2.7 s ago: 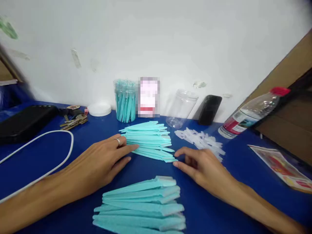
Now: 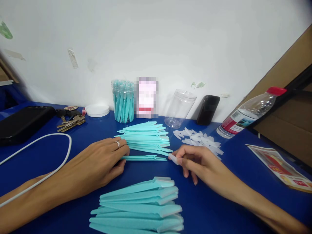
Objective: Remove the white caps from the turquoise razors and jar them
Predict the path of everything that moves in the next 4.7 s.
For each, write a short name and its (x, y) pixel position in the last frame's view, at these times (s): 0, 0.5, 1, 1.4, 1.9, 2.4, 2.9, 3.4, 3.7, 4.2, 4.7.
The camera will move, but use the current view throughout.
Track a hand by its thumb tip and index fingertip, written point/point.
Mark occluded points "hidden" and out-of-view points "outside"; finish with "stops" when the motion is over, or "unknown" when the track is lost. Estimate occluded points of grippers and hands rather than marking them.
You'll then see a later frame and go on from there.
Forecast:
turquoise razor: (144, 158) (144, 158) (144, 159) (145, 158) (144, 150) (142, 148) (148, 155) (153, 165) (150, 156) (150, 159) (143, 146)
turquoise razor: (142, 157) (142, 156) (142, 158) (144, 157) (141, 147) (140, 143) (146, 149) (152, 157) (147, 150) (148, 152) (141, 141)
turquoise razor: (144, 159) (144, 159) (144, 160) (145, 159) (144, 153) (143, 151) (148, 158) (153, 170) (148, 169) (148, 172) (148, 162)
translucent white razor cap: (173, 158) (177, 154) (176, 153) (179, 148) (181, 142) (179, 150) (170, 164) stops
left hand: (124, 156)/(124, 163) (125, 159)/(125, 166) (127, 160)/(126, 167) (128, 159)/(128, 167) (127, 153)/(127, 161) (128, 150)/(121, 164) (132, 158)/(126, 173) (136, 165)/(133, 181) (131, 157)/(125, 176) (133, 160)/(127, 181) (132, 152)/(123, 170)
right hand: (174, 159)/(178, 167) (177, 154)/(181, 162) (176, 153)/(180, 159) (179, 148)/(182, 154) (181, 142)/(184, 150) (180, 159)/(187, 155) (172, 158)/(170, 153) (161, 169)/(172, 175) (168, 157)/(169, 169) (183, 164)/(172, 165) (172, 161)/(180, 171)

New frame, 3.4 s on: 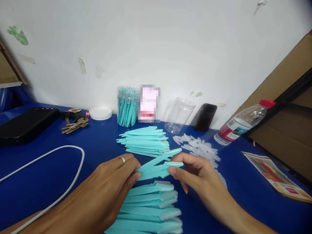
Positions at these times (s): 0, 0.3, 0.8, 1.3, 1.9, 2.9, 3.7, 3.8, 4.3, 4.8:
turquoise razor: (155, 169) (152, 160) (153, 162) (146, 151) (147, 151) (154, 164) (153, 164) (153, 165) (155, 166) (154, 161)
turquoise razor: (154, 161) (150, 154) (151, 156) (143, 145) (144, 146) (152, 157) (151, 157) (152, 158) (155, 161) (152, 155)
turquoise razor: (155, 174) (150, 172) (150, 175) (149, 166) (150, 168) (152, 172) (153, 172) (153, 172) (157, 170) (159, 166)
left hand: (140, 168)/(136, 184) (135, 161)/(129, 179) (137, 163)/(131, 183) (136, 155)/(126, 172) (143, 159)/(132, 177) (140, 169)/(131, 192) (138, 168)/(130, 186) (138, 168)/(132, 188) (145, 172)/(135, 198) (144, 169)/(135, 189)
right hand: (163, 172)/(173, 178) (170, 162)/(169, 173) (183, 169)/(173, 169) (172, 165)/(180, 175) (173, 167)/(180, 174) (170, 167)/(178, 175) (167, 176)/(171, 177) (166, 176)/(176, 182) (169, 169)/(176, 178) (178, 156)/(184, 167)

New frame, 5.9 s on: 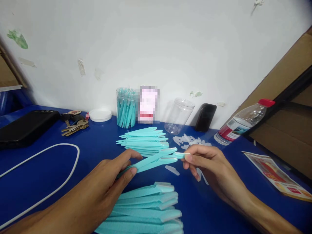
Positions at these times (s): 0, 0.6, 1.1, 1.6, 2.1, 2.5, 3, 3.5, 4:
turquoise razor: (154, 163) (155, 161) (153, 156) (153, 149) (155, 155) (157, 159) (158, 161) (160, 166) (160, 171)
turquoise razor: (152, 159) (153, 160) (149, 154) (147, 148) (148, 151) (150, 154) (151, 157) (154, 161) (157, 165)
turquoise razor: (160, 161) (152, 169) (147, 164) (144, 172) (145, 179) (146, 182) (147, 186) (153, 191) (155, 199)
translucent white razor cap: (172, 170) (172, 170) (171, 169) (182, 148) (187, 150) (186, 150) (185, 154) (180, 159) (177, 163)
left hand: (136, 168)/(138, 156) (136, 167)/(128, 186) (135, 162)/(125, 180) (135, 162)/(124, 180) (136, 166)/(120, 185) (140, 166)/(123, 187) (141, 169)/(123, 191) (141, 177)/(128, 194) (141, 176)/(127, 199)
right hand: (182, 154)/(185, 167) (180, 154)/(181, 168) (172, 170)/(174, 169) (183, 152)/(180, 150) (188, 142)/(190, 149) (188, 143)/(192, 150) (184, 146)/(189, 154) (181, 151)/(183, 157) (179, 156)/(180, 164)

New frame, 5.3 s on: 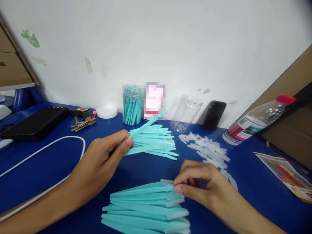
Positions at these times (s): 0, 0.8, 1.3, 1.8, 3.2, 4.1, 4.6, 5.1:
turquoise razor: (145, 126) (149, 133) (155, 144) (159, 154) (164, 164) (166, 178) (166, 179) (162, 175)
turquoise razor: (144, 148) (149, 156) (150, 169) (153, 182) (158, 196) (162, 214) (163, 214) (159, 189)
translucent white razor cap: hidden (193, 146) (192, 148) (191, 152) (191, 157) (187, 170) (186, 172) (190, 164)
left hand: (133, 139)/(126, 155) (135, 147)/(119, 166) (139, 154)/(124, 174) (143, 164)/(129, 183) (144, 174)/(131, 193) (140, 190)/(141, 187) (140, 197)/(143, 188) (147, 181)/(144, 159)
right hand: (171, 187)/(173, 194) (198, 144)/(194, 143) (194, 148)/(191, 150) (193, 150)/(190, 146) (192, 150)/(193, 166) (188, 162)/(186, 175) (188, 164)/(186, 176) (193, 154)/(193, 168)

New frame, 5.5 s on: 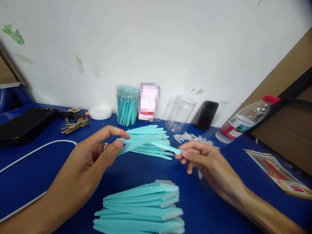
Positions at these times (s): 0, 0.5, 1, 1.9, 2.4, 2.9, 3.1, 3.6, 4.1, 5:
turquoise razor: (158, 145) (149, 192) (145, 200) hidden hidden hidden hidden hidden hidden hidden
turquoise razor: (138, 143) (134, 132) (137, 134) (141, 151) (143, 164) (144, 166) (144, 167) (147, 172) (151, 185) (141, 191)
translucent white razor cap: (177, 151) (174, 191) (171, 194) hidden hidden hidden hidden hidden hidden hidden
translucent white razor cap: hidden hidden hidden hidden (187, 150) (179, 160) (178, 164) (169, 171) (168, 182) (167, 187)
left hand: (126, 139)/(129, 141) (121, 129)/(125, 139) (123, 132)/(126, 141) (133, 148)/(133, 157) (137, 161)/(127, 178) (137, 164)/(129, 181) (138, 164)/(130, 181) (139, 170)/(131, 189) (142, 184)/(138, 204) (131, 146)/(130, 161)
right hand: (180, 151)/(179, 151) (169, 189)/(169, 191) (165, 196)/(168, 198) (204, 171)/(197, 172) (186, 153)/(183, 152) (185, 162)/(187, 161) (181, 169)/(184, 166) (176, 183)/(179, 176) (168, 199)/(175, 185) (172, 183)/(174, 189)

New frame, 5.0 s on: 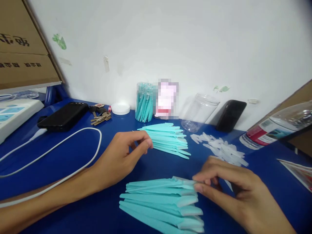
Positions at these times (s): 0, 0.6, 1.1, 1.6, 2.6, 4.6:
left hand: (152, 140)/(150, 154) (160, 176)/(164, 182) (162, 188)/(167, 184) (161, 180)/(167, 184) (145, 232)/(168, 183) (154, 203)/(163, 163)
right hand: (193, 180)/(195, 187) (195, 179)/(192, 187) (201, 213)/(188, 211) (201, 215)/(188, 213) unknown

